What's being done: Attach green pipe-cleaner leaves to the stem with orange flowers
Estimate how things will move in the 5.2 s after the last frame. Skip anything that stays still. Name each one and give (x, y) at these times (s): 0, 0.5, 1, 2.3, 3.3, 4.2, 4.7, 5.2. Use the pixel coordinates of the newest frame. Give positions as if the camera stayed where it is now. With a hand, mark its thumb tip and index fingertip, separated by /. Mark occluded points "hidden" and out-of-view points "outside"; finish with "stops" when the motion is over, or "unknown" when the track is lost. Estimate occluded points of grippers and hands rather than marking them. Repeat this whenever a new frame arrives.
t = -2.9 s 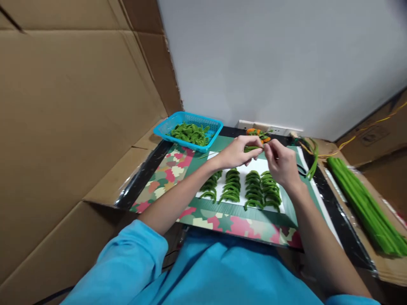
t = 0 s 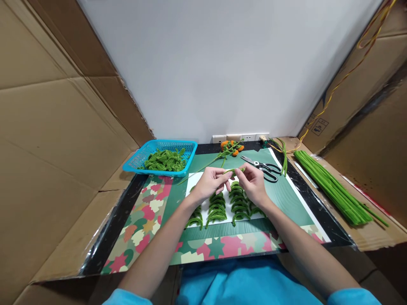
left hand: (236, 173)/(231, 183) (236, 176)/(230, 189) (236, 179)/(232, 191) (234, 177)/(232, 189) (229, 176)/(229, 177) (234, 173)/(232, 176) (230, 177)/(230, 178) (228, 178)/(227, 182)
right hand: (236, 170)/(239, 179) (236, 169)/(238, 177) (234, 173)/(230, 170) (235, 173)/(230, 169) (235, 172)/(233, 172) (239, 170)/(236, 171) (236, 175)/(234, 176) (235, 176)/(235, 178)

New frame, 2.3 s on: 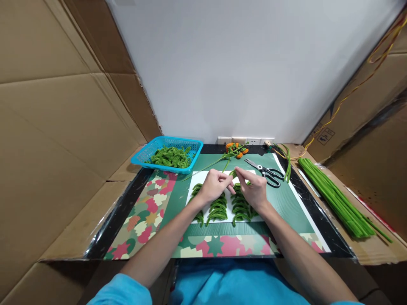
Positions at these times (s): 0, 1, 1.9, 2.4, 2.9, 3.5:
left hand: (237, 178)/(235, 190) (233, 177)/(233, 178) (237, 175)/(235, 177) (233, 178)/(233, 179) (231, 179)/(230, 183) (233, 177)/(233, 184)
right hand: (239, 174)/(234, 170) (239, 173)/(237, 173) (243, 172)/(239, 172) (239, 176)/(237, 177) (238, 178)/(238, 180) (238, 178)/(236, 180)

